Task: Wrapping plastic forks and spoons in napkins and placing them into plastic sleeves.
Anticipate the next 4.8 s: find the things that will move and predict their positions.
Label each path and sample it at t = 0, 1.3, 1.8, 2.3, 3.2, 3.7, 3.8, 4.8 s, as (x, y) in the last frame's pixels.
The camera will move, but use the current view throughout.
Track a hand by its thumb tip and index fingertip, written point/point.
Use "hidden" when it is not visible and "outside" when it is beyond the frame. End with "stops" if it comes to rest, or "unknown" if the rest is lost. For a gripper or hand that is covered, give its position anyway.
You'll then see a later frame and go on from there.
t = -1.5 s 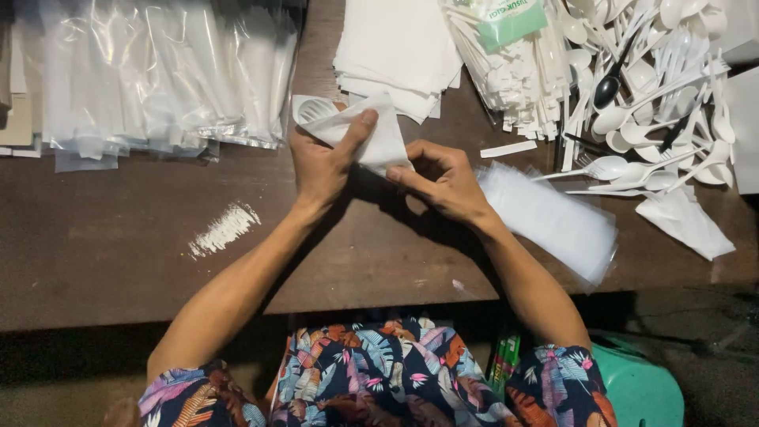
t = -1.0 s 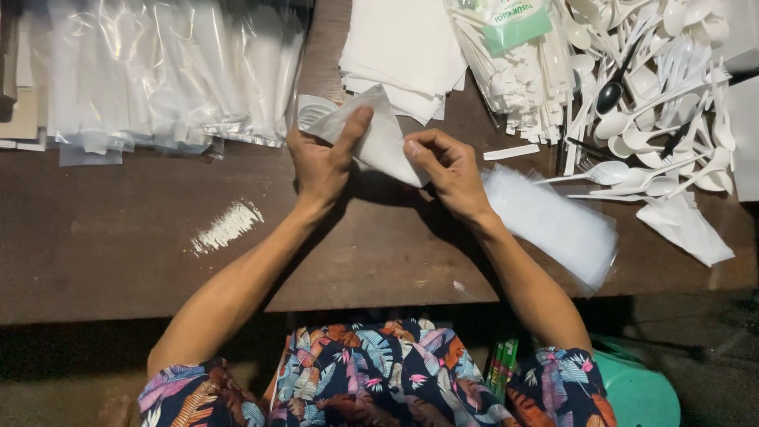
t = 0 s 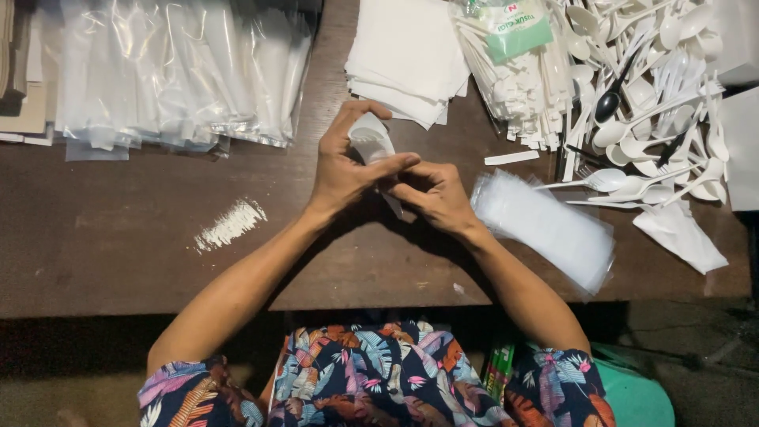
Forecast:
napkin-wrapped plastic cutlery: (379, 160) (346, 190) (347, 183) (339, 187) stops
clear plastic sleeve: hidden hidden hidden (543, 227) (483, 120) (405, 126) (395, 143) (353, 139)
left hand: (415, 155)/(385, 131) (370, 180)/(368, 168) (371, 166)/(365, 149) (458, 194)/(457, 169) (463, 97)/(462, 70) (443, 172)/(439, 35) (442, 178)/(446, 75) (410, 121)/(382, 77)
right hand: (385, 189)/(382, 177) (385, 155)/(398, 135) (443, 151)/(442, 131) (529, 199)/(529, 183) (512, 162)/(508, 132) (446, 126)/(473, 45) (434, 130)/(458, 44) (426, 103)/(438, 95)

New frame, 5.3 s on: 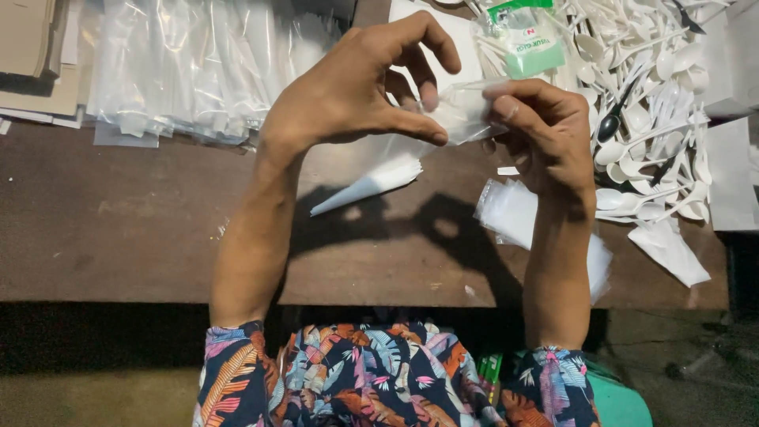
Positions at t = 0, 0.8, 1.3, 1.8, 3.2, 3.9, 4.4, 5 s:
napkin-wrapped plastic cutlery: (371, 184) (371, 184) (371, 184) (371, 184) (378, 184) (529, 139) (542, 128) (529, 121)
clear plastic sleeve: (421, 130) (415, 130) (412, 133) (391, 116) (393, 117) (416, 124) (420, 120) (446, 120)
left hand: (446, 144)/(445, 74) (444, 126)/(426, 93) (443, 128)/(441, 86) (418, 93)/(412, 75) (414, 105)/(408, 85) (448, 122)/(440, 99) (451, 139)/(453, 89) (452, 149)/(480, 106)
right hand: (498, 103)/(490, 94) (508, 130)/(518, 130) (493, 128)/(488, 120) (417, 145)/(413, 124) (409, 186)/(403, 177) (581, 164)/(578, 133) (572, 156)/(577, 118) (557, 144)/(570, 101)

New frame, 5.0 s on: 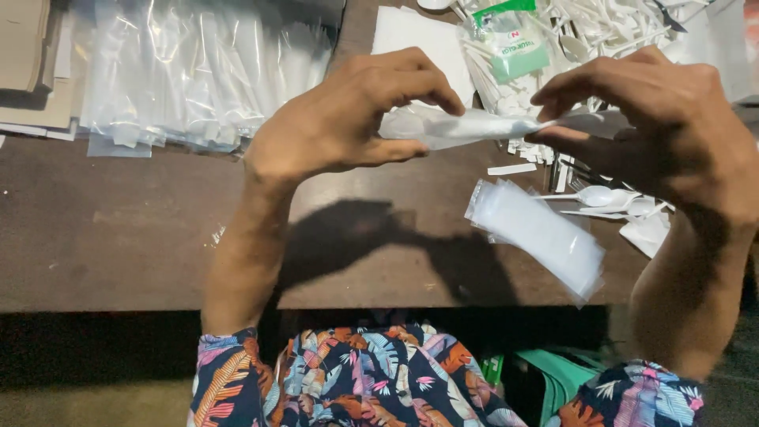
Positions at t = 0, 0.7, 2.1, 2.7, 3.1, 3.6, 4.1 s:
napkin-wrapped plastic cutlery: (504, 125) (562, 86) (470, 112) (453, 126) (452, 133) (487, 155) (476, 131)
clear plastic sleeve: (427, 126) (466, 110) (436, 117) (426, 129) (422, 135) (462, 147) (449, 127)
left hand: (433, 154)/(457, 111) (455, 122)/(460, 83) (474, 93)/(476, 52) (480, 102)/(483, 62) (476, 109)/(476, 50) (465, 142)/(481, 101) (460, 109)/(463, 90)
right hand: (537, 146)/(547, 104) (511, 124)/(503, 24) (502, 116)/(495, 82) (488, 116)/(466, 106) (497, 136)/(508, 117) (525, 115)/(539, 102) (517, 175)/(516, 157)

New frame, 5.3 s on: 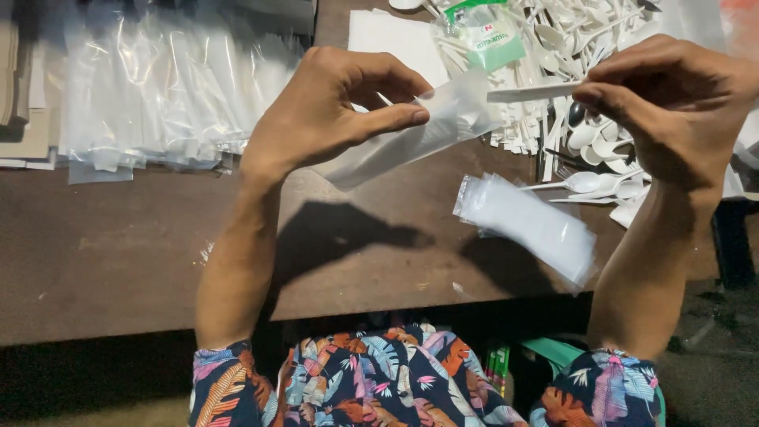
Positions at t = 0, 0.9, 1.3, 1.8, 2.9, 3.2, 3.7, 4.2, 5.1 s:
napkin-wrapped plastic cutlery: (406, 142) (420, 152) (428, 145) (439, 132) (255, 82) (179, 84) (174, 92) hidden hidden
clear plastic sleeve: (409, 136) (420, 145) (429, 140) (436, 124) (255, 82) (176, 84) (174, 92) hidden hidden
paper-wrapped toothpick: (540, 93) (479, 91) (459, 91) hidden hidden hidden hidden hidden hidden
left hand: (428, 123)/(431, 95) (434, 134)/(442, 106) (443, 125)/(449, 101) (442, 104)/(447, 81) (233, 35)/(230, 40) (142, 46)/(130, 42) (140, 3)/outside (443, 116)/(442, 93) (487, 162)/(493, 146)
right hand: (582, 89)/(598, 76) (511, 72)/(535, 48) (477, 69)/(500, 52) (531, 34)/(489, 23) (268, 37)/(277, 21) (190, 38)/(198, 26) (282, 98)/(281, 88) (498, 105)/(495, 89) (527, 216)/(535, 196)

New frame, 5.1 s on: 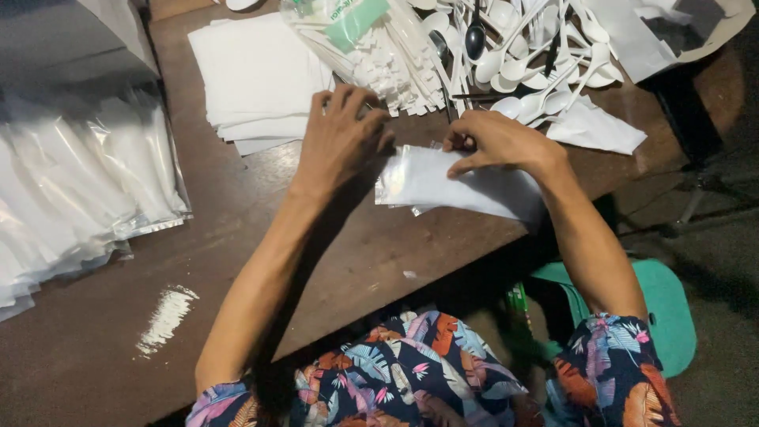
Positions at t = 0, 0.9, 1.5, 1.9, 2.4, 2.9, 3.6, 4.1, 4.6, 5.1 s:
white plastic spoon: hidden hidden hidden (536, 42) outside outside (322, 23) (300, 56) (286, 30) (334, 172)
white plastic fork: hidden hidden hidden hidden hidden hidden (326, 39) (292, 68) (276, 40) (330, 183)
white paper napkin: (261, 65) (261, 65) (261, 65) (261, 65) (261, 65) (261, 65) (270, 60) (263, 72) (250, 91) (278, 200)
left hand: (386, 139)/(384, 122) (451, 14)/(461, 3) (448, 10)/(442, 9) outside (488, 23)/outside (489, 34)/(488, 6) (279, 121)/(273, 101) (266, 103)/(256, 84) (249, 108)/(229, 84) (291, 240)/(289, 234)
right hand: (453, 176)/(457, 151) (522, 64)/(501, 43) (510, 59)/(510, 42) (528, 29)/(529, 27) (577, 4)/(569, 13) (523, 13)/(525, 24) (319, 71)/(317, 49) (299, 100)/(301, 92) (272, 72)/(280, 74) (338, 206)/(329, 203)

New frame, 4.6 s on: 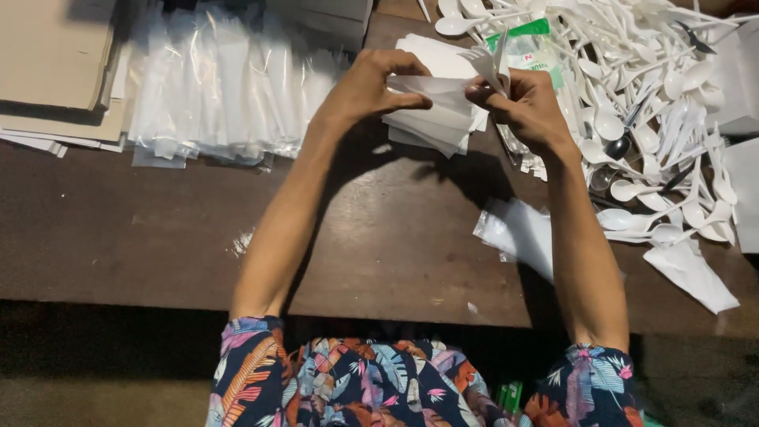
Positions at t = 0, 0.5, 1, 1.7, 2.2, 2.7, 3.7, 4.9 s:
white plastic spoon: (499, 65) (468, 188) (442, 180) (405, 221) (394, 217) (389, 227) (395, 226) (380, 214)
white plastic fork: (486, 69) (459, 195) (429, 185) (404, 223) (394, 218) (389, 227) (395, 226) (376, 213)
white paper napkin: (433, 95) (409, 187) (393, 237) (390, 236) (390, 236) (390, 236) (395, 232) (392, 238)
left hand: (429, 107)/(426, 83) (407, 223)/(403, 218) (396, 246)/(400, 188) (388, 189)/(382, 182) (377, 192)/(374, 184) (374, 197)/(376, 191) (372, 200)/(368, 183) (389, 229)/(390, 174)
right hand: (468, 90)/(470, 94) (455, 216)/(449, 210) (443, 197)/(440, 208) (407, 217)/(394, 217) (408, 232)/(405, 219) (423, 205)/(434, 182) (425, 206)/(427, 182) (403, 236)/(410, 219)

